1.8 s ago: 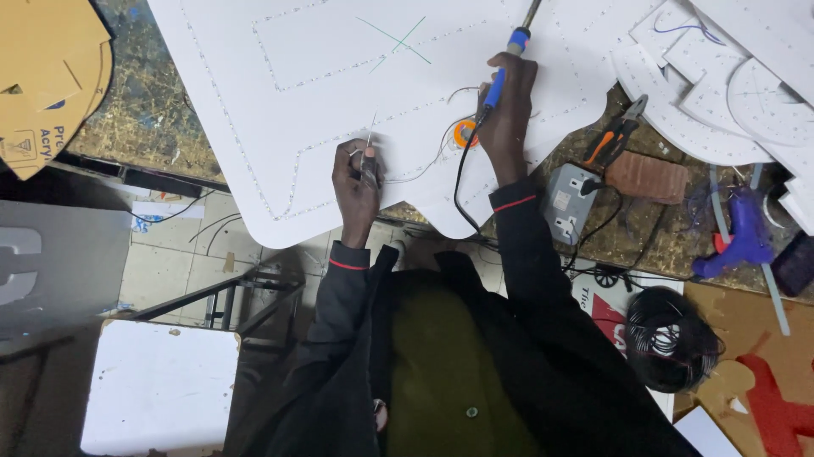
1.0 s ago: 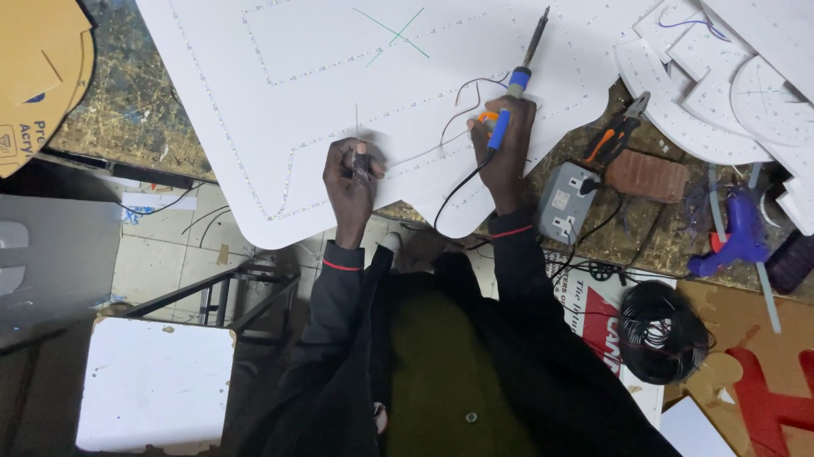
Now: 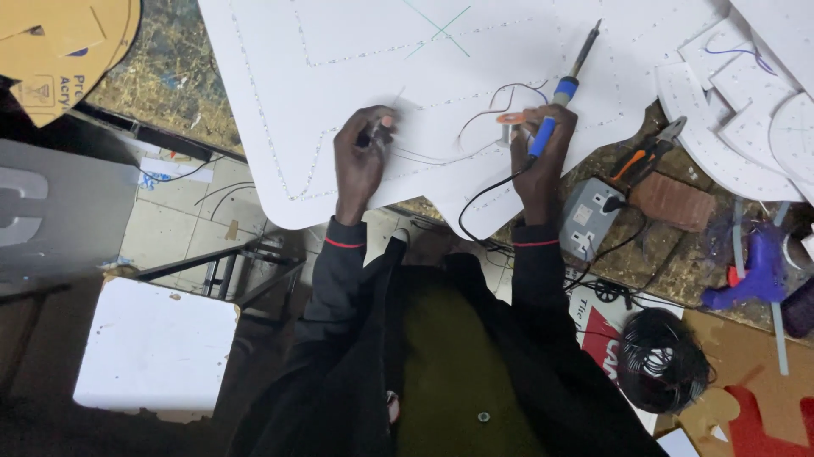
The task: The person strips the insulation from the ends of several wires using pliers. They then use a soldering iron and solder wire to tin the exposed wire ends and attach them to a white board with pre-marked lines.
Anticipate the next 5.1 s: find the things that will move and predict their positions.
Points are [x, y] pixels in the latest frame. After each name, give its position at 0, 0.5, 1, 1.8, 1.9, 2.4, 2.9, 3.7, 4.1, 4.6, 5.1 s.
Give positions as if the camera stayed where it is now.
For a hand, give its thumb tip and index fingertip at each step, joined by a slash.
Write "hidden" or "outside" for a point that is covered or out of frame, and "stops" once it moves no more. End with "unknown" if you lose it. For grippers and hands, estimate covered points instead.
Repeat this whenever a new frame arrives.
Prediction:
blue soldering iron: [565, 91] [532, 118] [576, 57] [579, 51] [565, 59] [562, 57] [581, 34] [574, 140] [564, 129] [565, 125] [566, 123]
orange spool of solder wire: [511, 128] [485, 144] stops
left hand: [388, 119]/[392, 114] [381, 103]/[383, 108] [403, 109]/[412, 117] [462, 86]/[461, 97] [469, 80]/[456, 94] [466, 73]/[456, 79] [467, 73]/[459, 79] [481, 86]/[477, 94] [488, 83]/[476, 94] stops
right hand: [517, 129]/[534, 110] [496, 152]/[503, 143] [521, 99]/[542, 82] [528, 94]/[554, 73] [524, 96]/[542, 79] [516, 97]/[530, 84] [552, 93]/[556, 58] [603, 151]/[588, 142] [590, 142]/[581, 132] [589, 136]/[580, 126] [594, 132]/[574, 130]

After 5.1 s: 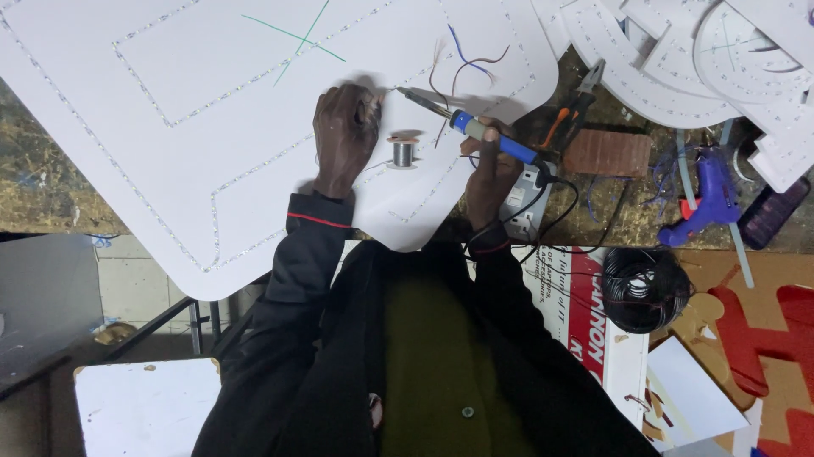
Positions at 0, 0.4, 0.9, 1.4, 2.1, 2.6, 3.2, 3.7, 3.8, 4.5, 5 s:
blue soldering iron: [464, 123] [464, 121] [464, 121] [468, 120] [465, 111] [464, 112] [464, 111] [464, 111] [464, 111] [505, 105] [541, 99]
left hand: [371, 97]/[367, 111] [371, 98]/[367, 111] [371, 98]/[366, 110] [372, 97]/[368, 105] [377, 92]/[368, 102] [376, 91]/[368, 103] [376, 89]/[368, 102] [379, 87]/[368, 102] [376, 90]/[369, 100] [367, 85]/[359, 96] [319, 99]/[308, 97]
right hand: [493, 130]/[477, 126] [493, 131]/[481, 120] [493, 129]/[479, 122] [498, 130]/[486, 118] [495, 115]/[476, 118] [494, 116]/[472, 127] [493, 115]/[485, 107] [494, 116]/[484, 108] [493, 116]/[484, 108] [547, 117]/[523, 103] [550, 128]/[554, 112]

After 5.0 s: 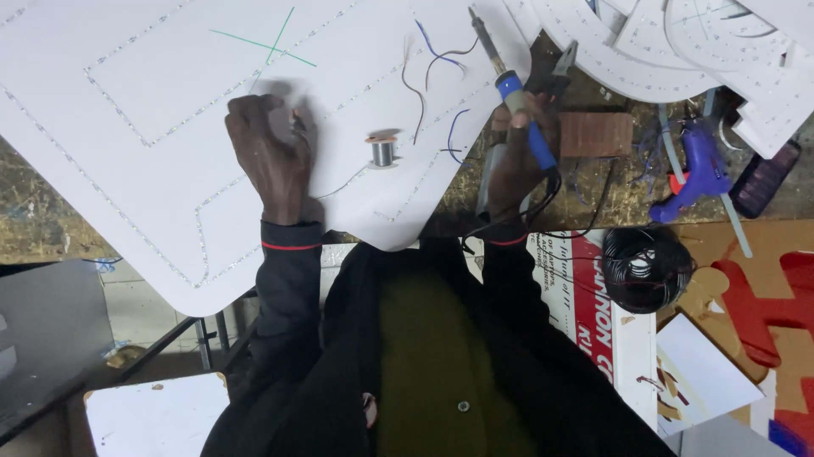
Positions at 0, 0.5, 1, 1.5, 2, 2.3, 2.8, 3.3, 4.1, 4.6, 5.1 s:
blue soldering iron: [510, 88] [535, 108] [518, 107] [474, 111] [442, 115] [437, 120] [431, 123] [432, 123] [432, 123] [439, 119] [441, 118]
short brown wire: [418, 94] [407, 66] [369, 113] [351, 101] [356, 96] stops
left hand: [289, 107]/[279, 105] [403, 128]/[414, 127] [361, 112]/[355, 119] [347, 109]/[356, 102] [347, 107]/[356, 103] [344, 103]/[357, 100] [351, 96]/[358, 95] [350, 98]/[358, 99] [350, 102]/[357, 95] [346, 99]/[340, 102] [347, 93]/[337, 76]
right hand: [522, 116]/[526, 100] [548, 135]/[550, 119] [534, 132]/[534, 116] [489, 132]/[490, 116] [463, 130]/[459, 118] [457, 133]/[453, 122] [453, 134]/[448, 123] [452, 133]/[448, 123] [455, 133]/[451, 123] [464, 130]/[457, 122] [465, 131]/[459, 121]

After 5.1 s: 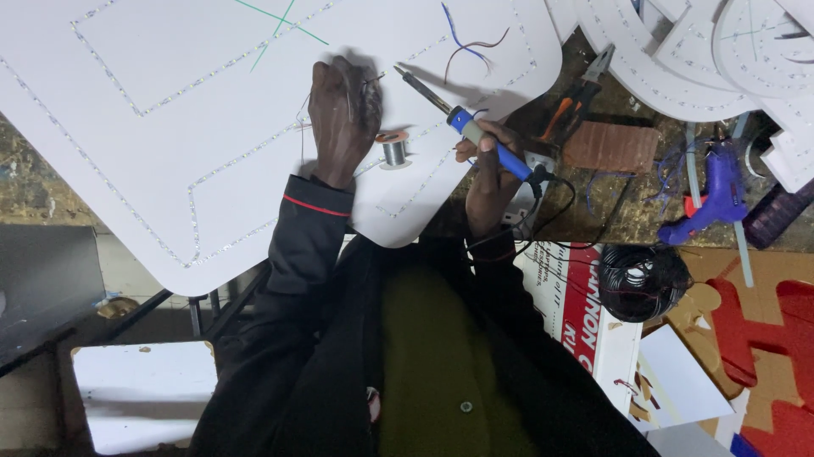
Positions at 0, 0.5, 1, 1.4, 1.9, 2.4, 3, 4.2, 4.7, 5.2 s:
blue soldering iron: [462, 121] [462, 121] [464, 127] [483, 124] [540, 124] [549, 117] [566, 123] [480, 119] [471, 119] [478, 115]
short brown wire: [373, 80] [372, 82] [373, 89] [380, 94] [378, 89] [378, 89] [378, 89] [378, 89] [378, 89] [389, 90]
short blue wire: [472, 146] [472, 146] [472, 146] [472, 146] [472, 146] [472, 146] [476, 157] [321, 69] [372, 77] [368, 123]
short blue wire: [458, 42] [458, 42] [458, 42] [458, 42] [460, 48] [439, 30] [446, 69] stops
short brown wire: [473, 44] [473, 44] [473, 44] [473, 44] [473, 44] [461, 31] [451, 52] stops
left hand: [362, 81]/[353, 62] [369, 84]/[371, 83] [372, 86]/[369, 86] [371, 90]/[370, 81] [459, 22]/[430, 27] [426, 24]/[432, 26] [460, 111]/[465, 114] [324, 55]/[322, 63] [362, 64]/[361, 69] [353, 76]/[357, 76]
right hand: [485, 138]/[480, 125] [486, 139]/[481, 126] [489, 146]/[485, 131] [503, 148]/[501, 131] [553, 154]/[552, 133] [561, 149]/[558, 129] [575, 156]/[576, 134] [494, 150]/[496, 128] [486, 151]/[487, 131] [492, 148]/[492, 128]

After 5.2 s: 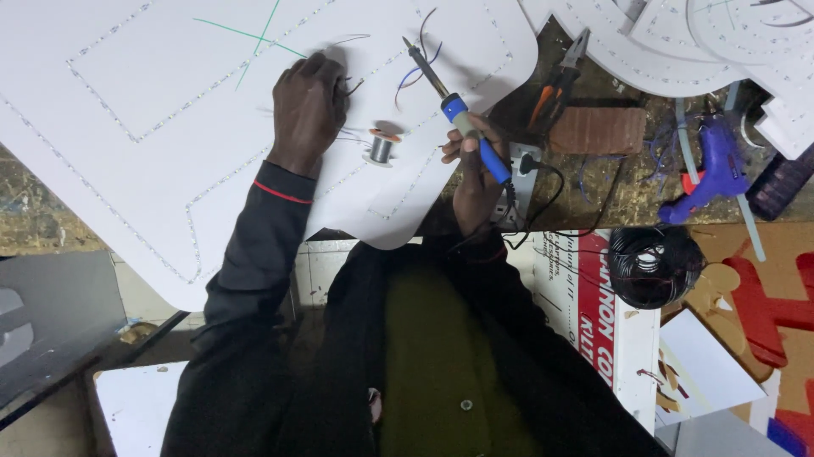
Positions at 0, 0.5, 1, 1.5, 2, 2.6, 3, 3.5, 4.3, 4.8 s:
blue soldering iron: [455, 109] [438, 116] [431, 110] [430, 111] [432, 109] [444, 110] [457, 113] [462, 115] [459, 125] [468, 126]
short brown wire: [352, 89] [353, 84] [351, 80] [350, 81] hidden hidden hidden hidden hidden [329, 116]
short blue wire: [348, 127] [352, 140] [352, 135] [351, 136] [348, 133] [347, 133] [347, 132] [345, 131] [348, 128] [335, 104]
left hand: [334, 85]/[338, 84] [345, 83]/[341, 87] [341, 86]/[346, 83] [343, 83]/[348, 82] [346, 81]/[347, 79] [355, 83]/[347, 81] [351, 85]/[345, 82] [350, 82]/[344, 83] [355, 83]/[352, 71] [320, 71]/[314, 40]
right hand: [471, 139]/[471, 120] [463, 127]/[454, 114] [457, 121]/[449, 108] [455, 122]/[448, 110] [459, 120]/[450, 108] [471, 124]/[462, 110] [485, 128]/[476, 112] [490, 131]/[481, 115] [486, 147]/[479, 126] [481, 160]/[486, 130]

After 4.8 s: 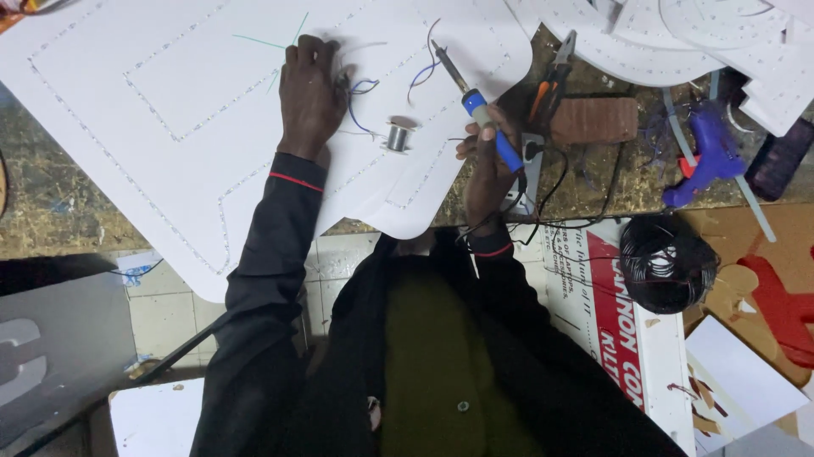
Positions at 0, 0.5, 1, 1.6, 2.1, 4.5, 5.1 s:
blue soldering iron: [474, 103] [504, 109] [465, 105] [435, 92] [333, 12] hidden [405, 4]
orange spool of solder wire: [398, 136] [398, 136] [398, 136] [397, 145] [309, 82] [313, 101] [313, 101]
left hand: [340, 75]/[335, 47] [319, 76]/[327, 77] [317, 145]/[319, 138] [327, 153]/[333, 144] [234, 74]/[248, 69] [112, 24]/[129, 30] [195, 88]/[202, 89]
right hand: [489, 129]/[491, 109] [539, 130]/[523, 108] [455, 147]/[447, 144] [404, 151]/[407, 133] [306, 85]/[310, 65] outside [448, 2]/outside

